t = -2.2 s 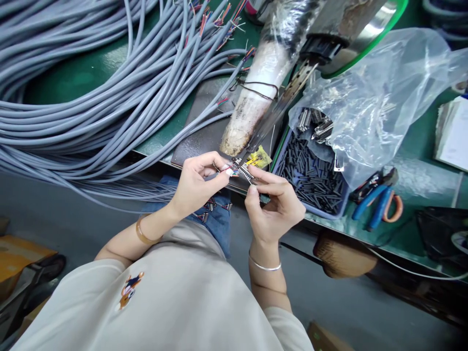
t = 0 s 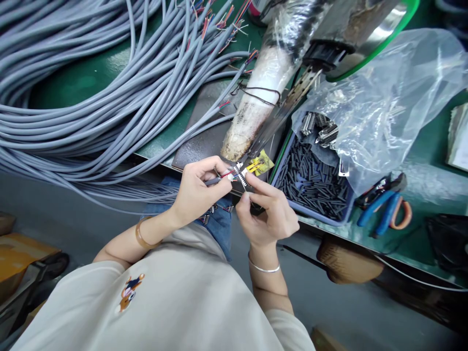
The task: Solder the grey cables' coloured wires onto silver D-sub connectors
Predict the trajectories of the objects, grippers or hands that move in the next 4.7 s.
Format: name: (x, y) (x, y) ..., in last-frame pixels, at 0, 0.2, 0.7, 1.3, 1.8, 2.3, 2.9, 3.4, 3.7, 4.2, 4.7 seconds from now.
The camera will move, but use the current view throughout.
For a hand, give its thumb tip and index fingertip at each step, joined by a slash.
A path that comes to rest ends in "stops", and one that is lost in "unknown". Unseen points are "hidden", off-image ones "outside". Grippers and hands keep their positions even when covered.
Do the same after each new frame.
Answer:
left hand: (233, 180)/(228, 184) (231, 184)/(228, 186) (230, 184)/(225, 186) (230, 180)/(227, 182) (231, 182)/(226, 184) (231, 177)/(227, 181) (233, 181)/(227, 185) (234, 181)/(227, 184) (235, 182)/(223, 182) (240, 189)/(229, 187) (235, 186)/(224, 185)
right hand: (242, 191)/(243, 197) (242, 191)/(244, 196) (243, 189)/(244, 194) (241, 187)/(244, 191) (243, 186)/(247, 191) (240, 183)/(243, 187) (240, 185)/(246, 191) (242, 186)/(248, 193) (242, 187)/(244, 195) (241, 190)/(244, 195) (239, 188)/(241, 192)

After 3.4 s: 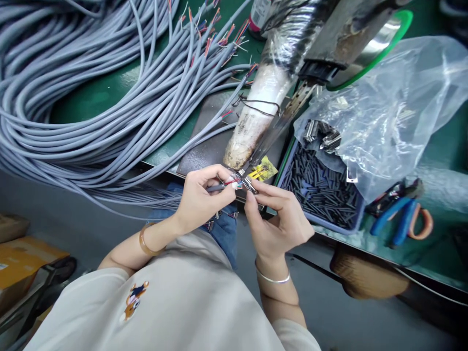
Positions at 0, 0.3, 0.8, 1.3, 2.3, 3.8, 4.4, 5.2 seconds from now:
silver D-sub connector: (246, 183) (242, 184) (239, 185) (238, 179) (242, 180) stops
left hand: (237, 188)/(230, 191) (238, 189)/(226, 189) (243, 196)/(232, 194) (238, 193)/(228, 192) (234, 184)/(228, 187) (236, 186)/(227, 188) (236, 186)/(229, 188) (234, 189)/(229, 192)
right hand: (246, 193)/(251, 200) (245, 194)/(248, 202) (245, 197)/(247, 202) (242, 195)/(244, 199) (241, 188)/(243, 194) (245, 193)/(246, 200) stops

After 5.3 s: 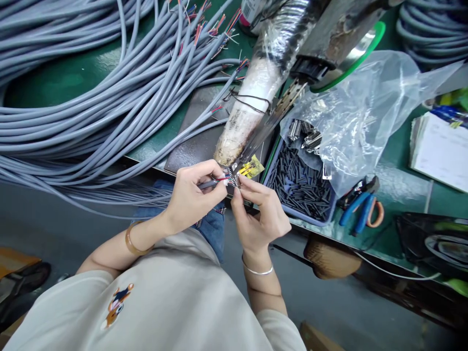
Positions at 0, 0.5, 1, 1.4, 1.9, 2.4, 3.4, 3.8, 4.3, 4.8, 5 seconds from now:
silver D-sub connector: (233, 177) (233, 178) (234, 178) (234, 178) (236, 203) (233, 203) (233, 191) (235, 193) (238, 203) (231, 194) (230, 190)
grey cable with coloured wires: (209, 183) (209, 183) (207, 182) (208, 182) (211, 199) (207, 204) (210, 198) (210, 198) (215, 205) (209, 197) (210, 197)
left hand: (225, 186)/(220, 188) (225, 182)/(219, 186) (224, 181)/(219, 186) (225, 182)/(219, 184) (235, 206)/(223, 200) (221, 210)/(214, 205) (220, 205)/(215, 195) (223, 202)/(217, 197) (234, 213)/(219, 205) (226, 206)/(214, 203) (228, 204)/(218, 202)
right hand: (235, 189)/(237, 193) (232, 190)/(235, 199) (231, 188)/(234, 193) (231, 189)/(232, 197) (232, 209)/(236, 216) (239, 197)/(245, 207) (264, 218)/(271, 216) (243, 208)/(246, 214) (252, 209)/(251, 216) (236, 207)/(240, 213) (234, 202)/(237, 207)

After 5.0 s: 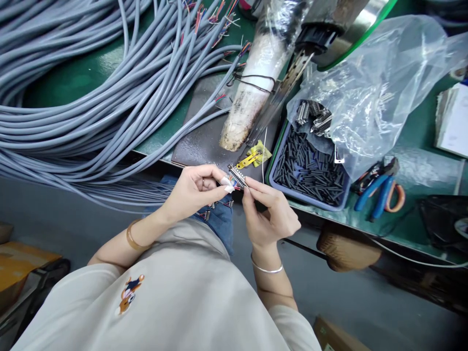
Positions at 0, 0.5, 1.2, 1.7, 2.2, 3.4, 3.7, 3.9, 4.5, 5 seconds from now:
silver D-sub connector: (238, 176) (238, 166) (239, 163) (237, 166) (234, 170) (240, 163) (239, 163) stops
grey cable with coloured wires: (217, 184) (213, 173) (214, 170) (216, 173) (211, 176) (215, 168) (214, 169) (214, 168) (214, 174) (215, 175)
left hand: (235, 190)/(226, 189) (231, 171)/(226, 174) (231, 169)/(227, 169) (220, 179)/(223, 173) (221, 184)/(218, 180) (236, 162)/(225, 167) (235, 164)/(224, 168) (234, 163)/(225, 168) (232, 170)/(225, 173) (227, 174)/(230, 178)
right hand: (242, 189)/(245, 192) (242, 182)/(244, 188) (243, 178)/(247, 183) (244, 181)/(247, 186) (241, 186)/(246, 193) (242, 177)/(246, 184) (242, 178)/(245, 184) (243, 175)/(245, 183) (240, 180)/(241, 188) (241, 179)/(243, 184)

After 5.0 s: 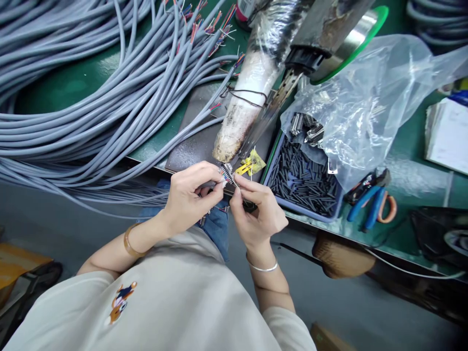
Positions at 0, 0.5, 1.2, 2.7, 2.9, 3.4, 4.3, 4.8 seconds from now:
silver D-sub connector: (229, 175) (232, 171) (238, 185) (227, 200) (230, 199) (230, 201) (228, 194) (224, 180)
grey cable with coloured wires: (208, 185) (208, 179) (204, 199) (203, 198) (207, 199) (208, 202) (205, 206) (204, 189)
small black sleeve: hidden hidden hidden (330, 177) (267, 203) (229, 200) hidden hidden
left hand: (220, 184)/(223, 189) (221, 178)/(224, 183) (219, 199)/(220, 182) (223, 203)/(216, 201) (225, 204)/(218, 201) (227, 213)/(220, 204) (227, 211)/(225, 212) (225, 193)/(216, 192)
right hand: (234, 189)/(236, 195) (234, 182)/(237, 186) (238, 198)/(241, 205) (315, 175)/(317, 175) (275, 197)/(271, 198) (231, 200)/(229, 207) (242, 200)/(235, 187) (236, 196)/(239, 199)

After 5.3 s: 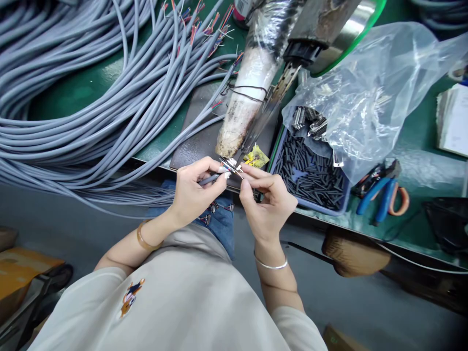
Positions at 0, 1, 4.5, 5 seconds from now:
grey cable with coloured wires: hidden hidden (134, 150) (214, 197)
left hand: (226, 175)/(223, 178) (233, 171)/(225, 173) (129, 205)/(181, 159) (229, 203)/(231, 199)
right hand: (241, 182)/(245, 188) (240, 174)/(238, 174) unknown

